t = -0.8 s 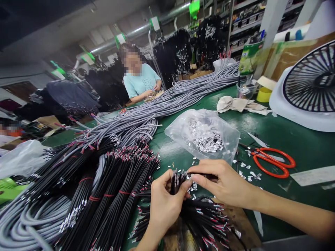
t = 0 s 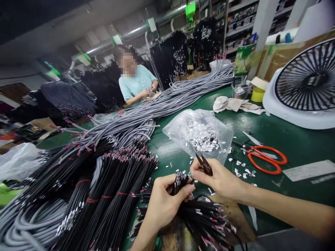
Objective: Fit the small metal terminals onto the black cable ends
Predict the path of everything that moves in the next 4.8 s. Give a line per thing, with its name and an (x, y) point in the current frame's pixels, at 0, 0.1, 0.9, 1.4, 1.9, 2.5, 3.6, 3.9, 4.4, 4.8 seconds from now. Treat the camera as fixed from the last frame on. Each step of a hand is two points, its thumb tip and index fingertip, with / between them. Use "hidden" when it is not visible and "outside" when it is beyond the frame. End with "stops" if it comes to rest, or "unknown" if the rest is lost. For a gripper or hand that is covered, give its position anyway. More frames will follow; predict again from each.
bundle of short black cables: (191, 209) (190, 204) (188, 204) (187, 199) (186, 206) (184, 206) (187, 208) (187, 210) (188, 208) (186, 212)
small dark thread snips: (204, 165) (202, 166) (215, 138) (205, 166) (202, 172) (205, 170) (199, 177) (207, 168) (203, 173) (210, 161)
left hand: (195, 184)/(193, 188) (196, 184)/(193, 186) (195, 180)/(192, 183) (189, 175)/(188, 183) (189, 176)/(185, 180) (186, 175)/(183, 189) (194, 180)/(191, 195) (192, 177)/(190, 194) (197, 187)/(190, 191) (194, 186)/(192, 192)
right hand: (189, 174)/(195, 178) (188, 172)/(194, 180) (213, 140)/(205, 138) (188, 174)/(193, 183) (190, 173)/(181, 169) (192, 170)/(185, 172) (201, 173)/(198, 175) (195, 165)/(196, 166) (188, 177)/(198, 181) (194, 162)/(200, 167)

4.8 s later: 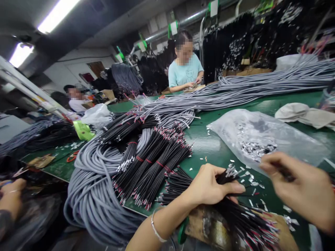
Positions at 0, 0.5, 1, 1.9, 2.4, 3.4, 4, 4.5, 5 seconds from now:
bundle of short black cables: (230, 208) (231, 198) (230, 195) (230, 197) (236, 198) (234, 201) (234, 196) (231, 195) (233, 201)
small dark thread snips: (283, 171) (266, 164) (267, 168) (266, 177) (269, 170) (261, 170) (261, 172) (260, 179) (262, 173)
left hand: (249, 189)/(239, 192) (243, 173)/(236, 177) (235, 172)/(228, 175) (237, 172)/(231, 180) (246, 181)/(240, 185) (240, 183)/(239, 187) (239, 176)/(234, 176) (239, 177)/(228, 179) (242, 176)/(237, 188)
right hand: (255, 164)/(260, 172) (261, 162)/(250, 152) (251, 164)/(238, 158) (249, 171)/(237, 168) (248, 172)/(251, 181) (242, 173)/(237, 172) (243, 168)/(236, 165) (244, 174)/(231, 169) (245, 171)/(238, 166)

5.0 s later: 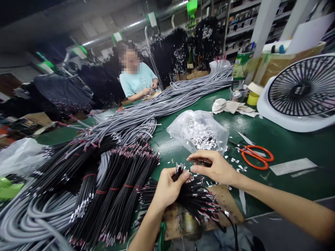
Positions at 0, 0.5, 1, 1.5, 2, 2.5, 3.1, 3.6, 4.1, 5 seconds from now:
bundle of short black cables: (187, 194) (189, 190) (188, 190) (189, 187) (190, 189) (188, 189) stops
small dark thread snips: (202, 162) (202, 161) (216, 134) (203, 169) (204, 162) (202, 160) (201, 167) (202, 167) (202, 166) (206, 168)
left hand: (190, 170)/(190, 181) (194, 175)/(193, 175) (191, 167)/(191, 178) (192, 171)/(195, 172) (194, 172)/(195, 176) (188, 168)/(185, 171) (191, 171)/(185, 176) (191, 171)/(186, 175) (192, 171)/(191, 181) (192, 170)/(181, 176)
right hand: (191, 166)/(188, 162) (190, 165)/(195, 170) (211, 142)/(203, 141) (206, 170)/(199, 172) (190, 166)/(197, 168) (193, 162)/(186, 158) (193, 168)/(185, 166) (193, 168)/(186, 166) (192, 169)/(189, 166) (198, 171)/(196, 175)

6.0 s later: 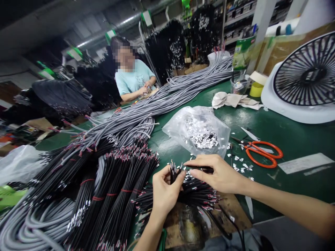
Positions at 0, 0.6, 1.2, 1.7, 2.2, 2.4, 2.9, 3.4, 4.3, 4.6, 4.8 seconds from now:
small dark thread snips: (201, 169) (201, 170) (205, 161) (204, 164) (206, 156) (201, 173) (210, 181) (201, 169) stops
left hand: (187, 171)/(182, 177) (190, 173)/(183, 180) (193, 179)/(191, 185) (197, 184)/(193, 182) (191, 174)/(191, 177) (187, 171)/(185, 178) (188, 172)/(186, 179) (190, 174)/(185, 179) (192, 179)/(193, 181) (192, 178)/(188, 181) (193, 175)/(189, 179)
right hand: (192, 170)/(184, 165) (192, 171)/(184, 169) (190, 168)/(193, 168) (189, 178)/(196, 180) (208, 154)/(195, 146) (194, 174)/(192, 177) (194, 191)/(195, 194) (191, 170)/(183, 168) (191, 171)/(193, 175) (193, 175)/(194, 178) (195, 173)/(194, 175)

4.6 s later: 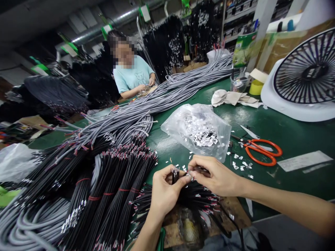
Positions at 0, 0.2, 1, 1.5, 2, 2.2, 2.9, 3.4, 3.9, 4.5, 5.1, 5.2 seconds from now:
small dark thread snips: (202, 169) (203, 167) (199, 177) (202, 163) (200, 167) (199, 169) (204, 165) (201, 164) (202, 162) (199, 168) stops
left hand: (192, 177)/(187, 179) (193, 174)/(188, 178) (181, 169)/(183, 175) (187, 175)/(187, 181) (184, 172)/(176, 177) (185, 174)/(178, 178) (190, 178)/(190, 180) (193, 182)/(192, 183) (186, 175)/(188, 177) (185, 174)/(176, 184) (185, 175)/(185, 188) (187, 178)/(189, 191)
right hand: (193, 173)/(193, 177) (195, 171)/(194, 174) (193, 182)/(195, 186) (190, 168)/(190, 170) (190, 168)/(182, 162) (189, 170)/(182, 167) (189, 167)/(194, 172) (189, 183)/(197, 184) (195, 161)/(192, 162) (189, 170)/(180, 167) (187, 174)/(182, 167) (188, 174)/(186, 175)

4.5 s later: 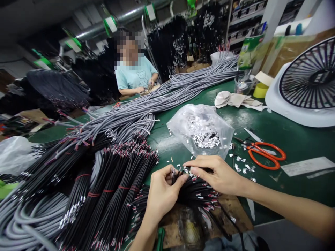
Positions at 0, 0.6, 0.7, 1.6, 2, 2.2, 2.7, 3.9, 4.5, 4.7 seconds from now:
small dark thread snips: (202, 169) (203, 168) (201, 170) (211, 153) (199, 169) (200, 172) (201, 172) (202, 163) (209, 148) (204, 163)
left hand: (187, 174)/(178, 183) (188, 175)/(187, 188) (190, 178)/(191, 191) (188, 179)/(190, 180) (188, 175)/(179, 184) (188, 176)/(178, 184) (187, 178)/(186, 186) (194, 184)/(190, 188) (188, 172)/(188, 183) (188, 171)/(183, 182)
right hand: (192, 170)/(183, 167) (191, 174)/(185, 166) (191, 174)/(189, 174) (201, 151)/(196, 146) (189, 172)/(181, 163) (190, 173)/(180, 170) (191, 173)/(183, 172) (191, 176)/(200, 179) (209, 146)/(199, 141) (191, 166)/(192, 169)

